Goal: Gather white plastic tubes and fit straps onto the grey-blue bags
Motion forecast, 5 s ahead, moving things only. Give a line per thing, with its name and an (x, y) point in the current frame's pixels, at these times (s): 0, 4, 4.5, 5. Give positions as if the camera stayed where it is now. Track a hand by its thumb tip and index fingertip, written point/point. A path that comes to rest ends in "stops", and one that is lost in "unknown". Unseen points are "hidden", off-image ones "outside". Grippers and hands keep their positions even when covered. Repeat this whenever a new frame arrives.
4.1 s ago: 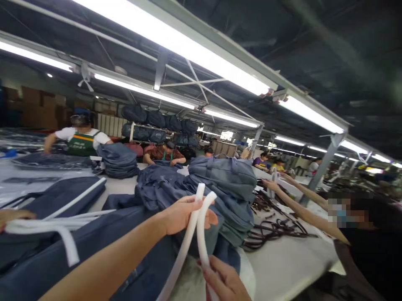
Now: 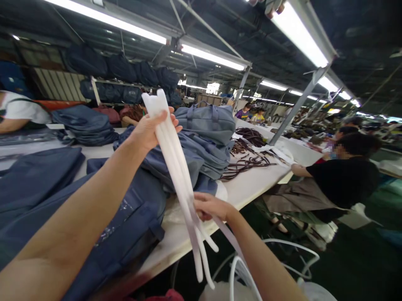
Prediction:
bunch of white plastic tubes: (179, 171) outside outside outside
long white plastic tube: (231, 238) hidden hidden (146, 194)
left hand: (172, 110)/(173, 112) outside outside (85, 189)/(83, 188)

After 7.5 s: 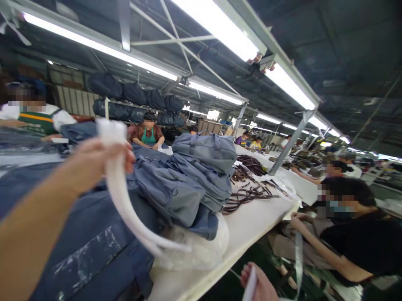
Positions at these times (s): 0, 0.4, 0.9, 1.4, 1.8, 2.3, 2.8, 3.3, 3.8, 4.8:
bunch of white plastic tubes: hidden (206, 236) (171, 213) (137, 215) (117, 199) (155, 214) (202, 234) (154, 188) (130, 187) (121, 216)
long white plastic tube: (251, 284) (223, 254) (220, 270) (217, 280) (216, 286) (219, 273) (224, 249) (203, 252) (184, 271) hidden
right hand: (254, 265)/(248, 271) (215, 194)/(206, 193) (191, 291)/(187, 287) outside (217, 275)/(213, 290) unknown

